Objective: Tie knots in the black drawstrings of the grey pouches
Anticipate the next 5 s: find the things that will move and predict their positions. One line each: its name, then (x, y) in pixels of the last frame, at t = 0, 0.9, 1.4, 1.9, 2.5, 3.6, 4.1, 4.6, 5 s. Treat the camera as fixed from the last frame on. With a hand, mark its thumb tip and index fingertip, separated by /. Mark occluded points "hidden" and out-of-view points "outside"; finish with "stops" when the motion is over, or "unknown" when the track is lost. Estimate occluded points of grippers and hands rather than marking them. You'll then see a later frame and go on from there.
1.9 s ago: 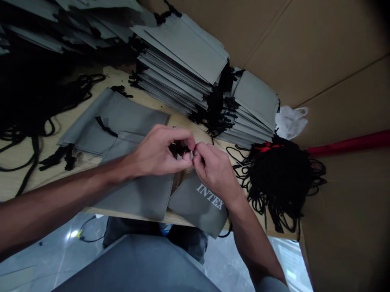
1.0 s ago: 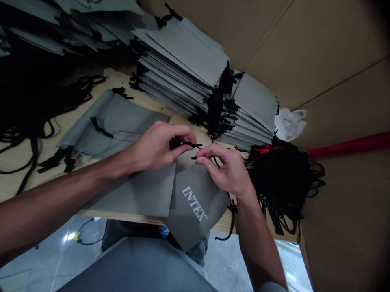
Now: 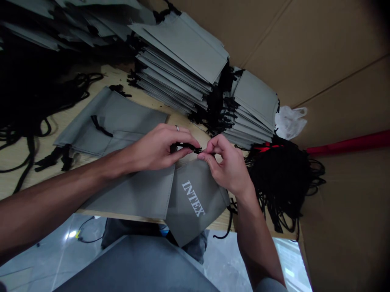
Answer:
grey pouch with knotted black drawstring: (136, 181) (137, 182) (137, 182) (137, 182) (137, 181) (134, 184) (131, 198) (127, 203) (124, 195)
grey INTEX pouch with loose black drawstring: (196, 199) (196, 199) (198, 199) (199, 198) (200, 196) (199, 199) (198, 214) (199, 217) (192, 196)
left hand: (193, 151)/(200, 150) (195, 154)/(199, 152) (195, 154)/(199, 155) (194, 154)/(199, 155) (192, 153)/(198, 149) (183, 153)/(183, 158) (185, 158)/(171, 165) (184, 157)/(169, 163) (195, 152)/(196, 152)
right hand: (201, 154)/(208, 153) (199, 156)/(207, 155) (200, 157)/(207, 157) (200, 157)/(207, 157) (204, 153)/(203, 150) (192, 159)/(189, 156) (192, 163)/(197, 158) (194, 161)/(201, 156) (206, 145)/(201, 143)

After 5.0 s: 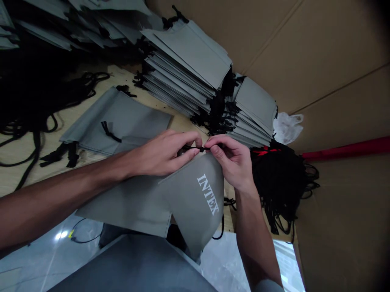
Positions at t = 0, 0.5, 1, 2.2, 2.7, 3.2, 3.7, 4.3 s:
grey pouch with knotted black drawstring: (129, 191) (134, 178) stops
grey INTEX pouch with loose black drawstring: (195, 195) (202, 185) (196, 191) (203, 195) stops
left hand: (199, 153)/(199, 152) (198, 146)/(198, 143) (202, 146)/(200, 141) (198, 151)/(200, 150) (198, 153)/(200, 151) stops
right hand: (209, 146)/(204, 144) (218, 150)/(212, 136) (208, 155)/(209, 151) (209, 162)/(207, 150) (209, 162)/(202, 155) stops

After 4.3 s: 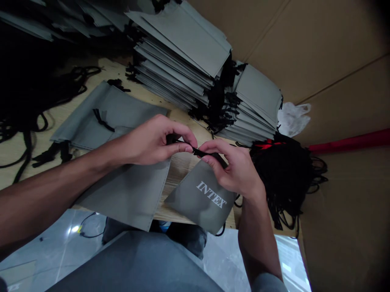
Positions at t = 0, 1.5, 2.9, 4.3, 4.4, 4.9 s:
grey pouch with knotted black drawstring: (126, 180) (134, 177) (134, 184) (135, 178) (130, 179) (129, 190)
left hand: (196, 151)/(197, 149) (192, 144)/(197, 142) (189, 151)/(191, 153) (187, 153)/(183, 161) (183, 153)/(183, 159) (182, 156)/(169, 158)
right hand: (206, 158)/(200, 152) (202, 146)/(198, 143) (198, 153)/(197, 147) (198, 156)/(199, 153) (194, 158)/(194, 157) (196, 160)/(200, 154)

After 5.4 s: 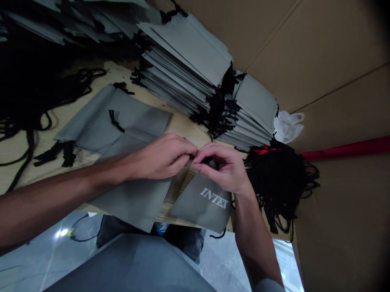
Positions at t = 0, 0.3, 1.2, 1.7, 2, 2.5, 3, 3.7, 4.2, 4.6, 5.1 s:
grey pouch with knotted black drawstring: (133, 185) (134, 186) (129, 183) (129, 178) (128, 178) (127, 178) (128, 178) (128, 178) (152, 181) (192, 180) (185, 147)
grey INTEX pouch with loose black drawstring: (204, 199) (204, 201) (196, 192) (211, 185) (210, 184) (211, 182) (213, 181) (213, 181) (220, 187) (231, 178) (216, 184)
left hand: (188, 155)/(182, 165) (186, 159)/(177, 168) (200, 152)/(199, 153) (200, 144)/(199, 139) (199, 144)/(198, 140) (199, 146)/(199, 143) (199, 146)/(198, 144) (197, 146)/(198, 145) (195, 149)/(197, 144) (186, 163)/(185, 152) (180, 127)/(187, 126)
right hand: (193, 168)/(195, 162) (191, 172)/(194, 165) (208, 152)/(201, 144) (210, 151)/(207, 145) (208, 153)/(206, 154) (209, 152)/(208, 162) (210, 152)/(206, 162) (211, 152)/(208, 158) (215, 146)/(212, 145) (238, 138)/(237, 136) (188, 175)/(191, 147)

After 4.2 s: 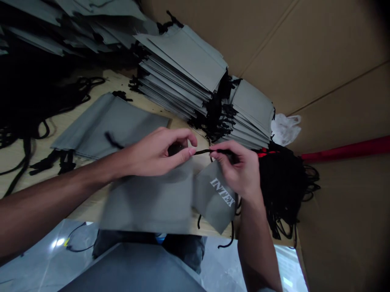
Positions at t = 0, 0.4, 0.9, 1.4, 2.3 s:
grey pouch with knotted black drawstring: (149, 188) (190, 186) (182, 153) (170, 228) (166, 205)
grey INTEX pouch with loose black drawstring: (218, 193) (229, 183) (214, 191) (235, 241) (217, 198)
left hand: (192, 155)/(195, 149) (184, 168)/(183, 158) (177, 132)/(184, 132) (181, 137)/(174, 148) (195, 157)/(195, 161)
right hand: (212, 151)/(210, 150) (235, 143)/(234, 141) (185, 182)/(188, 153) (210, 166)/(212, 165) (200, 157)/(195, 155)

